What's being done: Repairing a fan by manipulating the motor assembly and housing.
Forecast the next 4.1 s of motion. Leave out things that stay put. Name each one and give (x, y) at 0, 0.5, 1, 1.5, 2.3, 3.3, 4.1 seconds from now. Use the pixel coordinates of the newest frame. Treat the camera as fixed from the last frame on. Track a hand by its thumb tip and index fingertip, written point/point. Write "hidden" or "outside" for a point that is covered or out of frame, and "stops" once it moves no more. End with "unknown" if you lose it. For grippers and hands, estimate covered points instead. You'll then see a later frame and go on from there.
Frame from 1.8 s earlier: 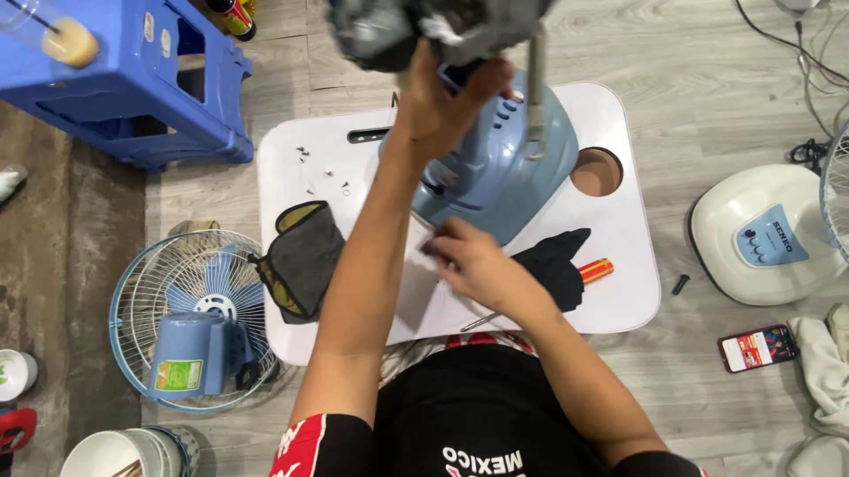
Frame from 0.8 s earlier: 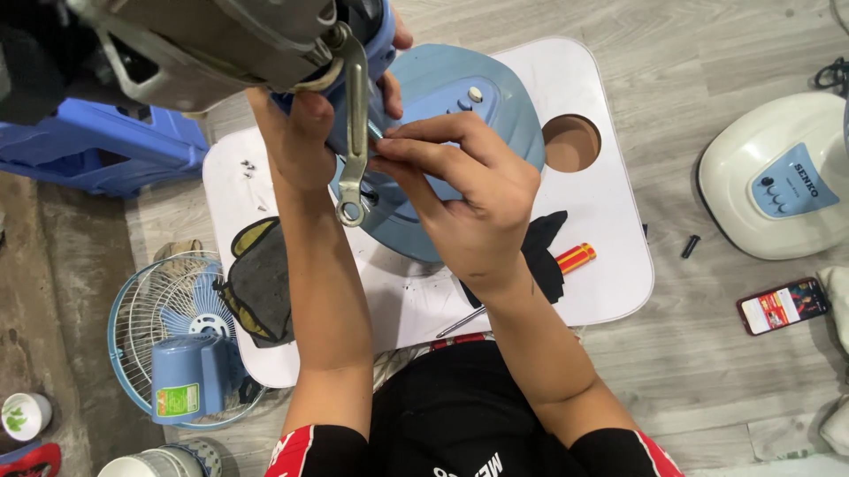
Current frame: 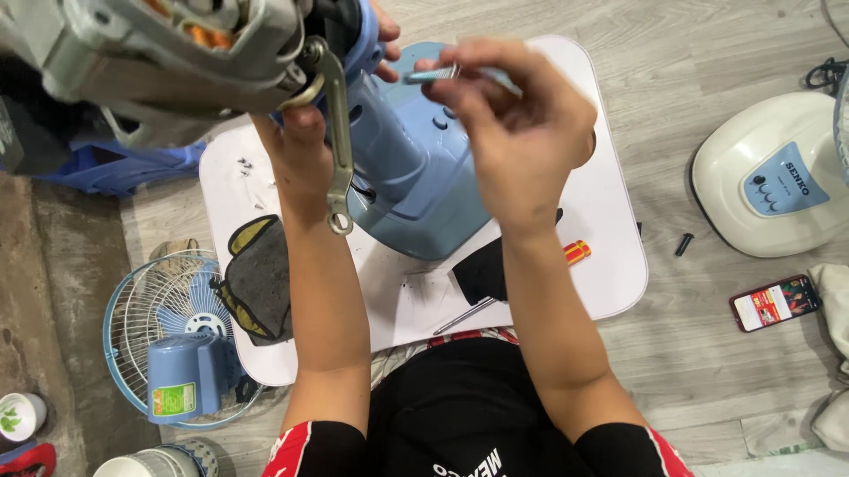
blue table fan with exposed motor: (356, 99) (347, 101) (341, 107) (342, 107) (363, 95) (368, 92) (371, 113)
long metal bolt: (428, 76) (371, 139) hidden hidden hidden hidden hidden
left hand: (308, 125)/(330, 22) (327, 109)/(315, 22) (331, 118)/(325, 36) (334, 118)/(326, 38) (365, 115)/(340, 48) (386, 124)/(328, 60) (415, 153)/(362, 78)
right hand: (438, 90)/(460, 69) (363, 157)/(381, 157) (367, 166)/(373, 148) (364, 160)/(366, 137) (365, 149)/(375, 132) (367, 114)/(375, 111) (146, 245)/(69, 57)

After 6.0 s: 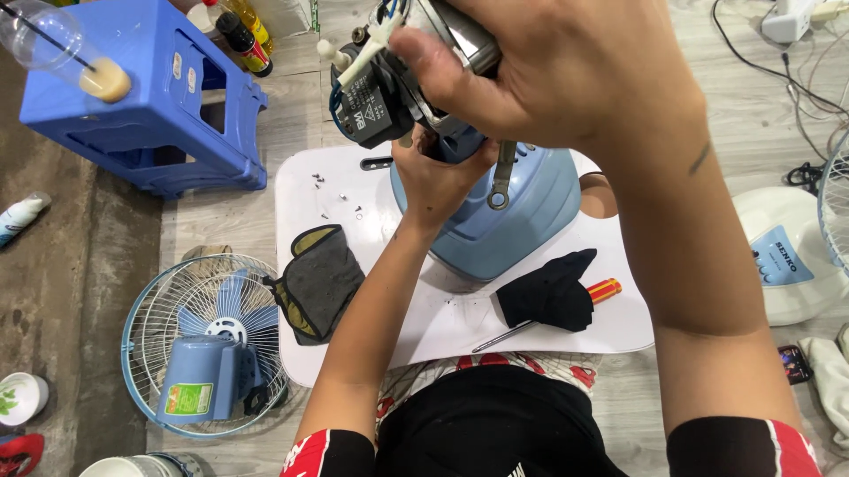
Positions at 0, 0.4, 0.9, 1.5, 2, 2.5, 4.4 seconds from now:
screwdriver with yellow and red handle: (594, 293) (594, 293) (594, 293) (552, 299) (620, 288) (598, 231) (730, 137)
black cloth: (548, 293) (548, 293) (527, 288) (449, 293) stops
left hand: (496, 144)/(458, 125) (497, 134)/(474, 108) (480, 153)/(455, 113) (322, 245)/(324, 240) (335, 208)/(337, 193) (387, 164)/(389, 160) (406, 147)/(382, 139)

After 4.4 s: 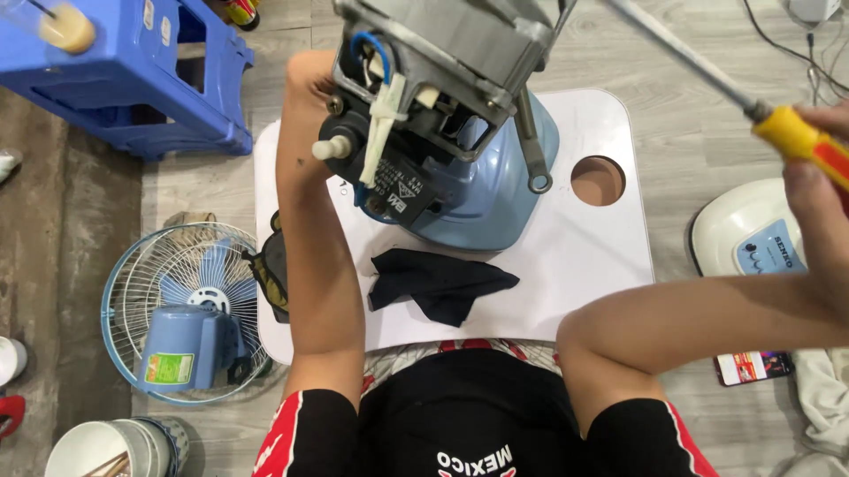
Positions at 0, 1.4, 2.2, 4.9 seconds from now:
blue table fan with exposed motor: (458, 119) (451, 121) (451, 120) (477, 103)
screwdriver with yellow and red handle: (763, 115) (683, 158) (686, 145) (674, 181)
left hand: (394, 114)/(367, 103) (329, 127)/(371, 45) (338, 123)/(355, 53) (509, 133)/(458, 91)
right hand: (804, 166)/(803, 107) (742, 196)/(738, 139) (713, 189)/(732, 127) (699, 218)/(725, 158)

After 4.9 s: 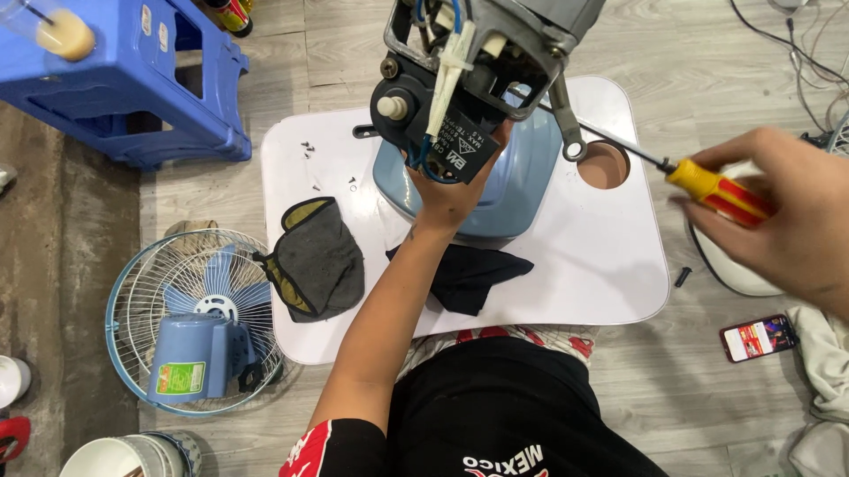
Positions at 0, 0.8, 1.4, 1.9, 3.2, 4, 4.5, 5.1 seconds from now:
screwdriver with yellow and red handle: (670, 168) (685, 164) (695, 156) (687, 161) (681, 165) (681, 156) (677, 167) (676, 166)
left hand: (506, 134)/(456, 94) (509, 134)/(455, 102) (502, 132)/(437, 133) (497, 136)/(443, 129) (502, 130)/(487, 127) (510, 132)/(456, 110) (514, 134)/(500, 98) (516, 134)/(487, 87)
right hand: (692, 204)/(712, 147) (704, 187)/(704, 147) (726, 180)/(724, 147) (714, 189)/(712, 151) (691, 207)/(728, 148) (708, 178)/(702, 148) (706, 195)/(711, 161) (702, 200)/(682, 172)

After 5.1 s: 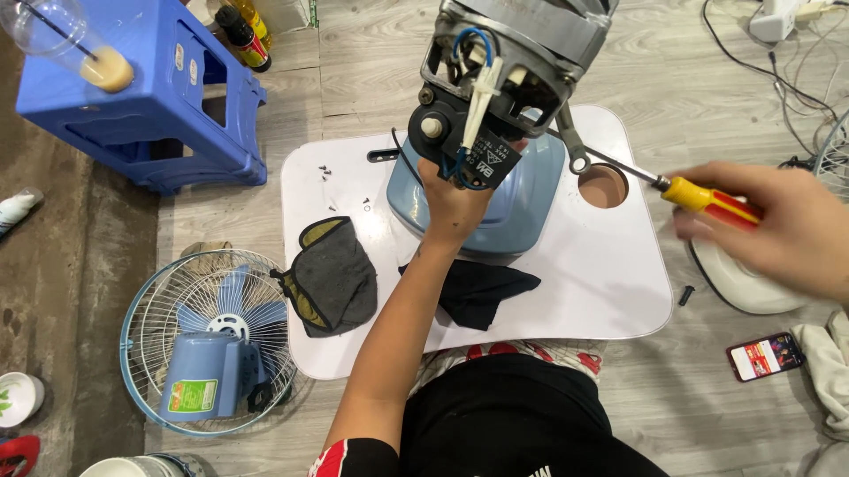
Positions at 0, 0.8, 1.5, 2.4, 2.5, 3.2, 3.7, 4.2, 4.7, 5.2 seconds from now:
blue table fan with exposed motor: (488, 119) (476, 114) (477, 115) (467, 117) (467, 117) (477, 102) (474, 107) (474, 105) (472, 107) (478, 115)
screwdriver with yellow and red handle: (665, 184) (668, 175) (657, 189) (654, 175) (655, 172) (651, 171) (649, 167) (646, 167) (642, 172) (617, 245)
left hand: (517, 155)/(491, 113) (509, 150)/(489, 124) (512, 148)/(478, 111) (501, 146)/(474, 115) (503, 145)/(475, 113) (512, 137)/(501, 134) (513, 118)/(505, 97) (506, 113)/(501, 96) (511, 118)/(501, 94) (519, 129)/(495, 102)
right hand: (690, 215)/(670, 190) (691, 190)/(700, 162) (671, 209)/(673, 166) (666, 197)/(658, 168) (658, 193)/(666, 166) (648, 188)/(697, 224) (635, 181)/(689, 196) (633, 191)/(672, 213) (618, 204)/(678, 230) (622, 267)/(625, 252)

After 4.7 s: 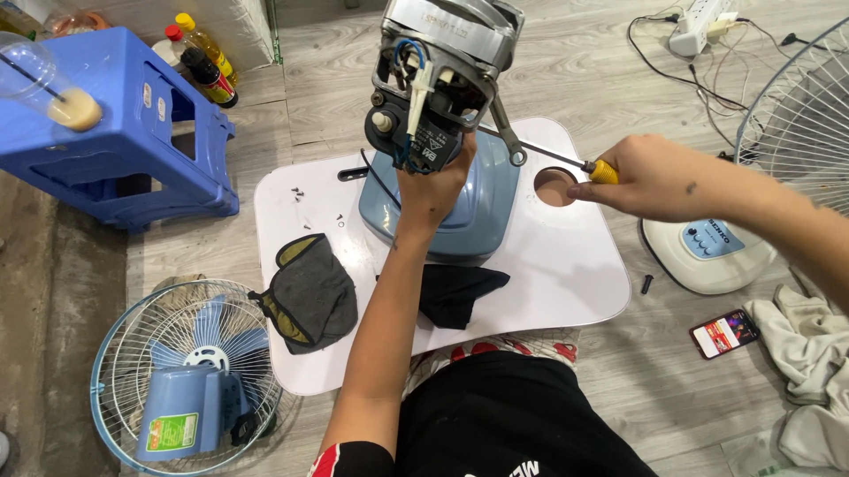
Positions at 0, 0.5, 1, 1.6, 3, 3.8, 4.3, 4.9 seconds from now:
screwdriver with yellow and red handle: (590, 168) (586, 243) (572, 261) (571, 269) (520, 263) stops
small metal screw: (340, 216) (340, 216) (340, 216) (340, 216) (345, 219) (345, 216) (345, 221) (384, 214)
left hand: (469, 129)/(458, 110) (481, 141)/(457, 118) (485, 146)/(441, 110) (483, 118)/(446, 92) (345, 225)/(345, 218) (346, 224)/(344, 221) (343, 229)/(343, 224) (382, 210)/(372, 206)
right hand: (574, 198)/(629, 216) (593, 262)/(595, 249) (571, 283)/(579, 260) (573, 281)/(577, 269) (530, 273)/(528, 258) stops

